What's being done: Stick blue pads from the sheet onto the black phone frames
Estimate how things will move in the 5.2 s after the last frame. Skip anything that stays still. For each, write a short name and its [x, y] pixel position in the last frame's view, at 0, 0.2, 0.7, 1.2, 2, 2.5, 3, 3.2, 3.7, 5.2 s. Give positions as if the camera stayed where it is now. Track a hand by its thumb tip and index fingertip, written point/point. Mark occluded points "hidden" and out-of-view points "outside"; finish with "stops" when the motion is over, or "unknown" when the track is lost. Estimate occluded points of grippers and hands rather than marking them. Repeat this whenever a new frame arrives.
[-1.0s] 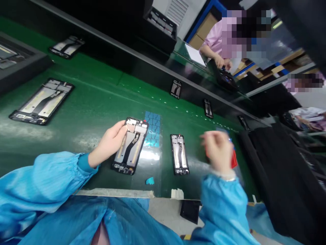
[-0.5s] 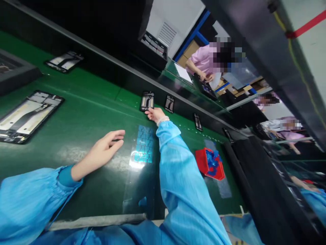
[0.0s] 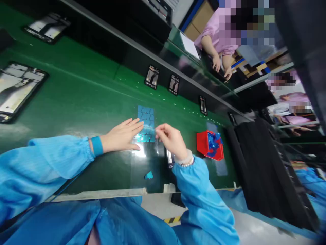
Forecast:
black phone frame: [174, 84] [174, 84] [174, 84] [174, 84] [189, 82] [194, 75] [122, 155] [122, 163] [121, 166] [120, 172]
small blue pad: hidden [148, 137] [147, 136] [147, 136] hidden hidden [158, 141] [142, 148] [137, 144] [130, 145]
left hand: [139, 146]/[143, 128] [139, 140]/[142, 130] [139, 139]/[139, 135] [144, 132]/[147, 129] [138, 150]/[144, 134] unknown
right hand: [157, 129]/[156, 131] [154, 137]/[151, 137] [138, 133]/[137, 134] [154, 132]/[153, 134] [176, 91]/[184, 90] [187, 80]/[189, 87] [152, 154]/[157, 143] [144, 152]/[143, 154] [140, 147]/[137, 150] [135, 148]/[133, 151]

